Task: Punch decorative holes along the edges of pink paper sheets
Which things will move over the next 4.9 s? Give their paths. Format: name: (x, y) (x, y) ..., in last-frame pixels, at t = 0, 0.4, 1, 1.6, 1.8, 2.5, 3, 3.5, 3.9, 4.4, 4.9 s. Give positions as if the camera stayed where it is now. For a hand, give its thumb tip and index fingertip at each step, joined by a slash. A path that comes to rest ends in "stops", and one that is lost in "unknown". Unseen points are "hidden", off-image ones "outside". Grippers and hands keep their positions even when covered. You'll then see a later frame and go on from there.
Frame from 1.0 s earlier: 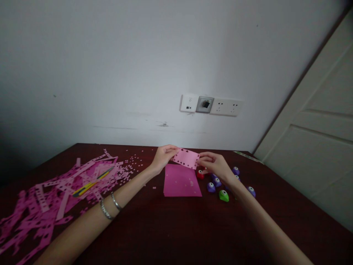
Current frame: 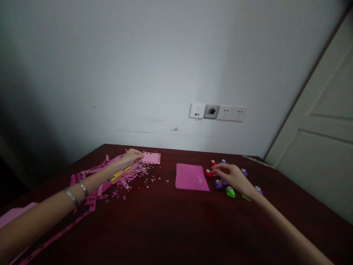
small pink paper with punched edges: (151, 158) (142, 167) stops
stack of dark pink paper: (191, 177) (191, 177) (191, 177) (191, 177) (191, 177) (191, 175) (185, 170) (122, 143) (144, 158) (173, 168) (203, 152)
left hand: (145, 156)/(142, 160) (138, 164)/(140, 163) (188, 165)/(188, 166) (192, 164)/(187, 165) (193, 164)/(187, 163) (189, 168)/(188, 166) (179, 162)/(182, 161) (121, 133)/(127, 134) (138, 148)/(142, 149) (160, 174)/(161, 160) (174, 182)/(181, 170)
right hand: (213, 171)/(211, 170) (207, 194)/(199, 190) (207, 198)/(198, 193) (207, 198)/(198, 192) (207, 198)/(198, 192) (207, 198)/(198, 193) (209, 191)/(200, 187) (189, 166)/(183, 163) (158, 166)/(160, 151) (178, 171)/(178, 170) (207, 158)/(207, 155)

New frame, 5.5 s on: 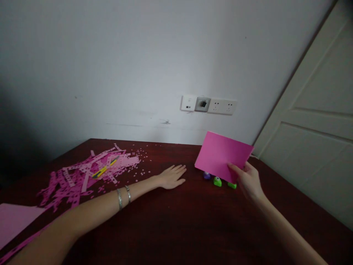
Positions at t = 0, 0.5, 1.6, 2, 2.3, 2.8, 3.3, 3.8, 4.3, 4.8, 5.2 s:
stack of dark pink paper: (223, 157) (198, 200) (181, 212) (181, 212) (181, 212) (181, 212) (181, 212) (181, 212) (181, 212) (177, 224) (172, 203)
light pink paper sheet: (15, 221) (15, 221) (15, 221) (15, 221) outside hidden (152, 133) (201, 208) (199, 211) (199, 212) (195, 196)
left hand: (185, 181)/(187, 170) (150, 172)/(151, 161) (101, 162)/(105, 163) outside outside/(14, 208) outside (129, 112)/(134, 118) (184, 182)/(184, 181) (191, 200)/(188, 182) (188, 201)/(184, 187) (186, 183)/(184, 180)
right hand: (228, 163)/(230, 159) (208, 200)/(204, 191) (178, 198)/(174, 186) (170, 201)/(165, 193) (168, 203)/(163, 195) (170, 199)/(165, 194) (184, 165)/(189, 145) (213, 200)/(217, 185) (212, 210)/(211, 191) (210, 210)/(210, 194) (207, 191)/(205, 182)

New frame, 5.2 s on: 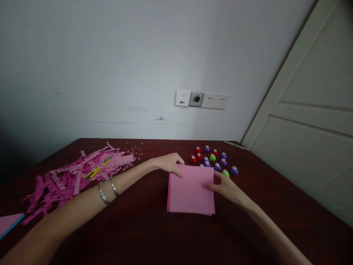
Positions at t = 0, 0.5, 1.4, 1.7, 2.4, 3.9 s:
stack of dark pink paper: (169, 199) (182, 168) (180, 168) (177, 191) hidden hidden
light pink paper sheet: (191, 190) (182, 167) (180, 167) (177, 191) (176, 194) (176, 194)
bunch of colorful craft punches: (213, 160) (213, 160) (213, 160) (213, 160) (212, 160) (175, 146)
left hand: (183, 178)/(181, 175) (173, 168)/(173, 163) (167, 167)/(168, 167) (165, 189)/(170, 174) (219, 180)/(218, 162) (174, 152)/(173, 141)
right hand: (203, 184)/(201, 175) (190, 171)/(190, 168) (192, 173)/(191, 169) (190, 191)/(187, 173) (219, 174)/(229, 152) (175, 152)/(178, 137)

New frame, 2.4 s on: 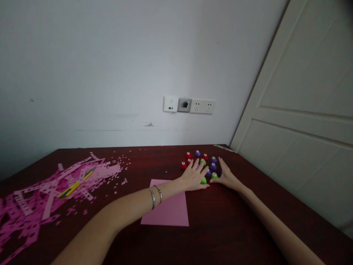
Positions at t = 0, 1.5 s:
bunch of colorful craft punches: (202, 166) (166, 152)
left hand: (210, 187)/(209, 168) (164, 160)/(164, 148)
right hand: (210, 180)/(219, 157) (166, 160)/(169, 144)

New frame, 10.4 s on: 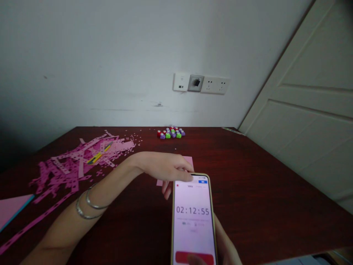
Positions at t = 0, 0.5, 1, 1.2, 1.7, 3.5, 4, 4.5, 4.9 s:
light pink paper sheet: (186, 161) (186, 161) (186, 161) (186, 161) (186, 161) (186, 161) (186, 161) (186, 161) (176, 170)
left hand: (196, 185)/(190, 191) (195, 186)/(195, 191) (195, 183)/(196, 187) (195, 182)/(195, 186) (195, 180)/(193, 185) (161, 131)/(162, 138) (156, 135)/(158, 140) (171, 157)/(172, 153) (169, 160)/(171, 155)

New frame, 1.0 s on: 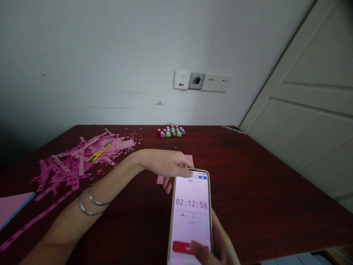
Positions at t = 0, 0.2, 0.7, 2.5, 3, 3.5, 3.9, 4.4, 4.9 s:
light pink paper sheet: (188, 160) (188, 160) (188, 160) (188, 160) (188, 160) (188, 160) (176, 168) (177, 167) (178, 170)
left hand: (195, 181)/(195, 184) (195, 179)/(195, 183) (195, 178)/(192, 183) (161, 130)/(162, 136) (156, 134)/(158, 139) (172, 155)/(172, 152) (169, 159)/(171, 154) (169, 158)/(169, 153) (156, 136)/(157, 136)

